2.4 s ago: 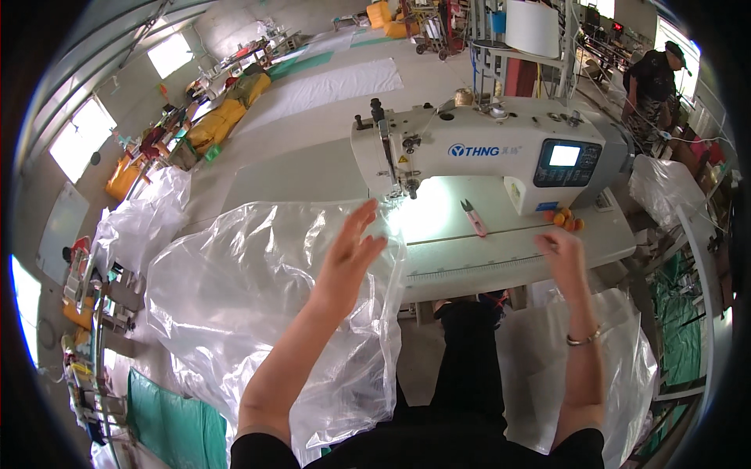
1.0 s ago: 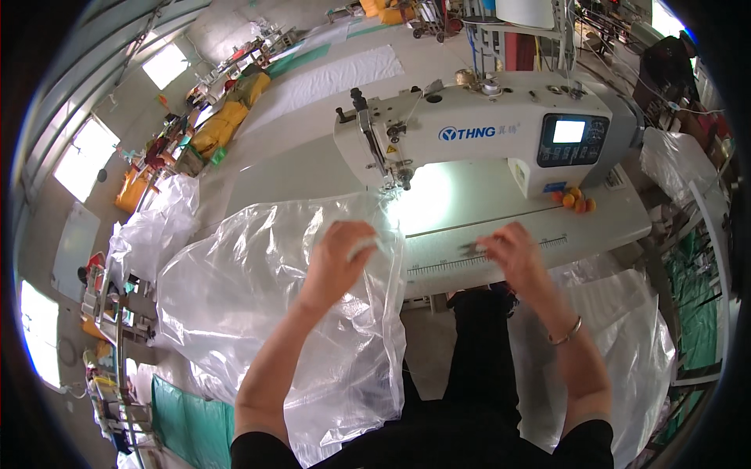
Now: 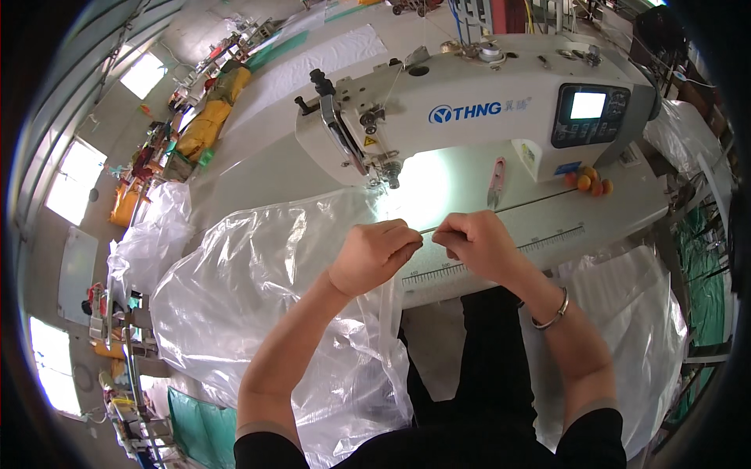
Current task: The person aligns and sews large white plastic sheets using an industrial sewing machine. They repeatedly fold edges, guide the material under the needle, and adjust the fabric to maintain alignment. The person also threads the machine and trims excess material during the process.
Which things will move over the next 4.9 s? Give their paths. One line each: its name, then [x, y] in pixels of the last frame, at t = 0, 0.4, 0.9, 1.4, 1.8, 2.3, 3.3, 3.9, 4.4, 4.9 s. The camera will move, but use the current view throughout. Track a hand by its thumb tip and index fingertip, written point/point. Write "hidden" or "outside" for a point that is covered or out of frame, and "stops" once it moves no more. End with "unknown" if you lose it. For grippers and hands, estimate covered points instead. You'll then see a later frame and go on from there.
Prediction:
left hand: [414, 246]/[413, 243] [384, 213]/[383, 214] [375, 205]/[372, 205] [373, 201]/[370, 200] [371, 200]/[368, 200] [368, 200]/[365, 203] [366, 198]/[363, 202] [365, 196]/[361, 200] [370, 197]/[365, 199] [373, 193]/[370, 194]
right hand: [436, 238]/[439, 242] [399, 209]/[407, 214] [406, 192]/[415, 200] [397, 188]/[411, 197] [403, 189]/[411, 198] [396, 191]/[403, 198] [389, 184]/[400, 191] [385, 191]/[393, 191] stops

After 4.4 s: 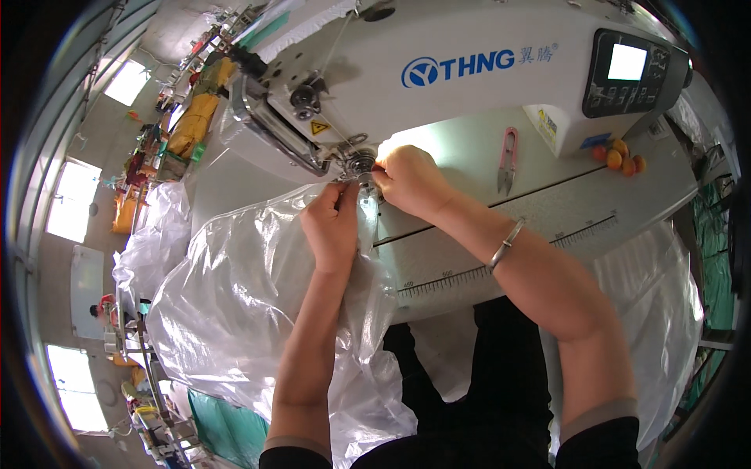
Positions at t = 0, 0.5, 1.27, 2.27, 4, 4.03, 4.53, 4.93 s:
left hand: [351, 186]/[347, 189] [355, 182]/[351, 182] [369, 210]/[366, 194] [377, 230]/[389, 217] [343, 201]/[341, 195] stops
right hand: [368, 177]/[374, 174] [373, 175]/[378, 173] [395, 218]/[395, 214] [403, 240]/[409, 236] [380, 169]/[392, 173] stops

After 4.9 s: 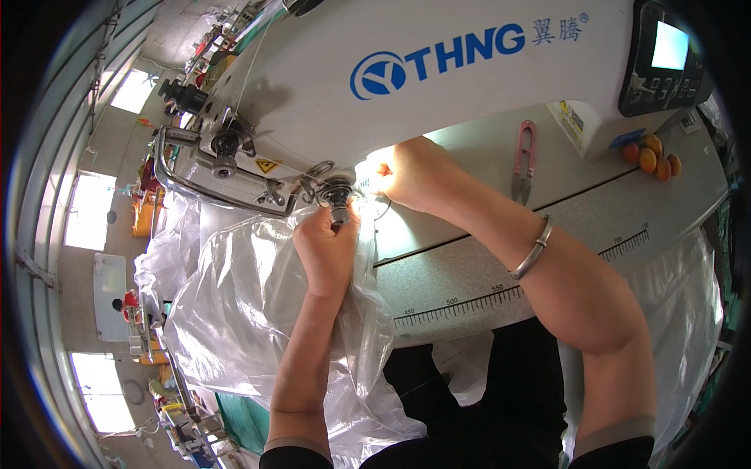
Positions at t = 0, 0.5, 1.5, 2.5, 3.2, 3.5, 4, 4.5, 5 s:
large translucent white plastic sheet: [265, 320] [265, 320] [265, 320] [265, 320] [265, 320] [265, 320] [269, 332] [272, 354] [274, 351]
left hand: [346, 210]/[343, 203] [346, 209]/[344, 202] [347, 208]/[342, 205] [346, 210]/[346, 203] [348, 209]/[345, 203] [349, 208]/[344, 203] [358, 213]/[353, 195] [366, 258]/[376, 249] [404, 282]/[406, 270]
right hand: [384, 179]/[397, 184] [382, 182]/[392, 185] [373, 188]/[374, 188] [379, 187]/[382, 189] [377, 189]/[376, 188] [373, 189]/[377, 187] [384, 203]/[387, 199] [398, 330]/[411, 284] [415, 336]/[420, 292]

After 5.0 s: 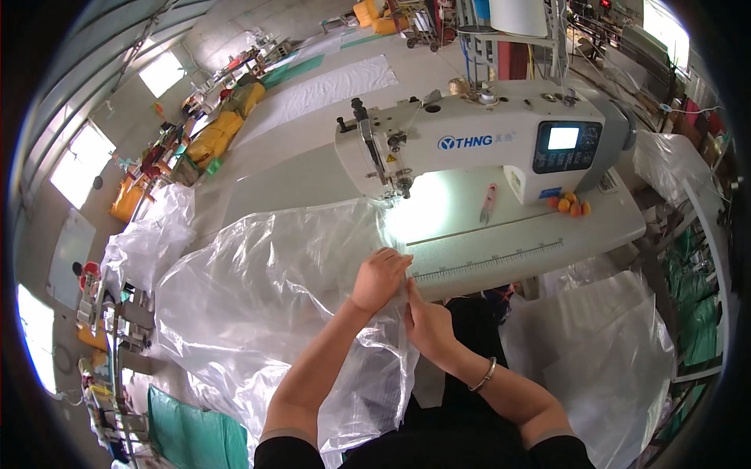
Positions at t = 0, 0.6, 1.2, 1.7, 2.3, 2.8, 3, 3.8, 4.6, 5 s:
large translucent white plastic sheet: [284, 314] [283, 303] [289, 298] [296, 288] [294, 295] [283, 317] [282, 323] [285, 339] [281, 340] [276, 339]
left hand: [406, 267]/[409, 259] [398, 260]/[402, 253] [403, 259]/[400, 232] [403, 259]/[399, 236] [401, 269]/[400, 244] [403, 265]/[400, 241] [404, 263]/[402, 239] [402, 378]/[395, 369] [423, 393]/[417, 391] [404, 282]/[405, 263]
right hand: [406, 312]/[415, 278] [397, 300]/[401, 277] [410, 187]/[409, 194] [408, 181]/[411, 192] [408, 181]/[409, 191] [414, 218]/[419, 228] [420, 243]/[426, 249] [400, 376]/[389, 377] [410, 325]/[417, 301] [418, 325]/[421, 301]

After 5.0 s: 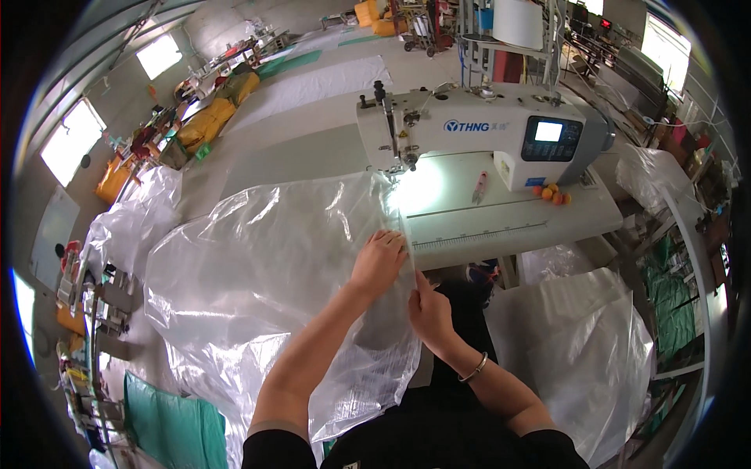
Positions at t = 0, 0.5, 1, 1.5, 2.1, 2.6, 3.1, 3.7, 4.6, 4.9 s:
large translucent white plastic sheet: [282, 295] [283, 289] [285, 271] [288, 267] [290, 289] [290, 293] [293, 295] [287, 286] [289, 270] [287, 261]
left hand: [403, 253]/[405, 236] [403, 263]/[407, 246] [401, 245]/[399, 226] [405, 210]/[388, 195] [403, 358]/[399, 338] [374, 344]/[378, 335] [400, 350]/[402, 344] [410, 352]/[405, 352] [343, 344]/[320, 318] [320, 311]/[315, 302]
right hand: [415, 294]/[418, 272] [415, 310]/[416, 274] [404, 279]/[406, 248] [406, 238]/[405, 218] [388, 377]/[391, 377] [386, 344]/[403, 345] [401, 378]/[406, 379] [381, 330]/[371, 321] [406, 274]/[409, 257] [401, 246]/[405, 243]

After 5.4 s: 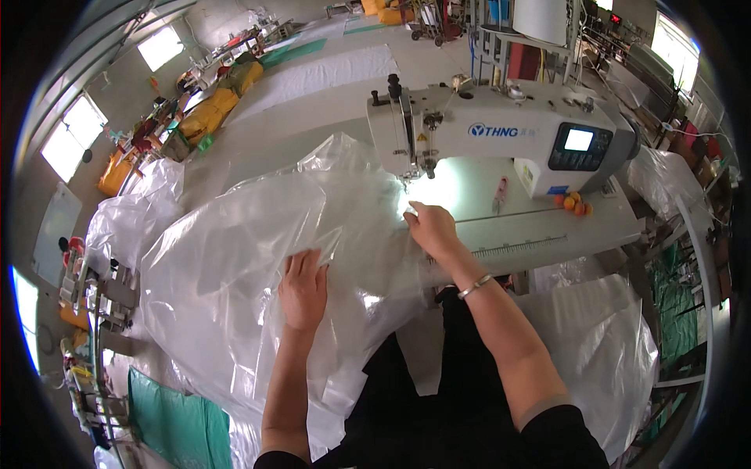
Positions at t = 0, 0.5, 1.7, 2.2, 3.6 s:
large translucent white plastic sheet: [284, 279] [285, 297] [306, 316] [299, 316] [278, 270]
left hand: [322, 271]/[319, 256] [349, 367]/[343, 341] [433, 362]/[431, 358] [424, 368]/[423, 364] [412, 286]/[411, 283]
right hand: [410, 218]/[413, 212] [390, 326]/[386, 309] [443, 375]/[447, 377] [421, 346]/[413, 340] [414, 229]/[418, 227]

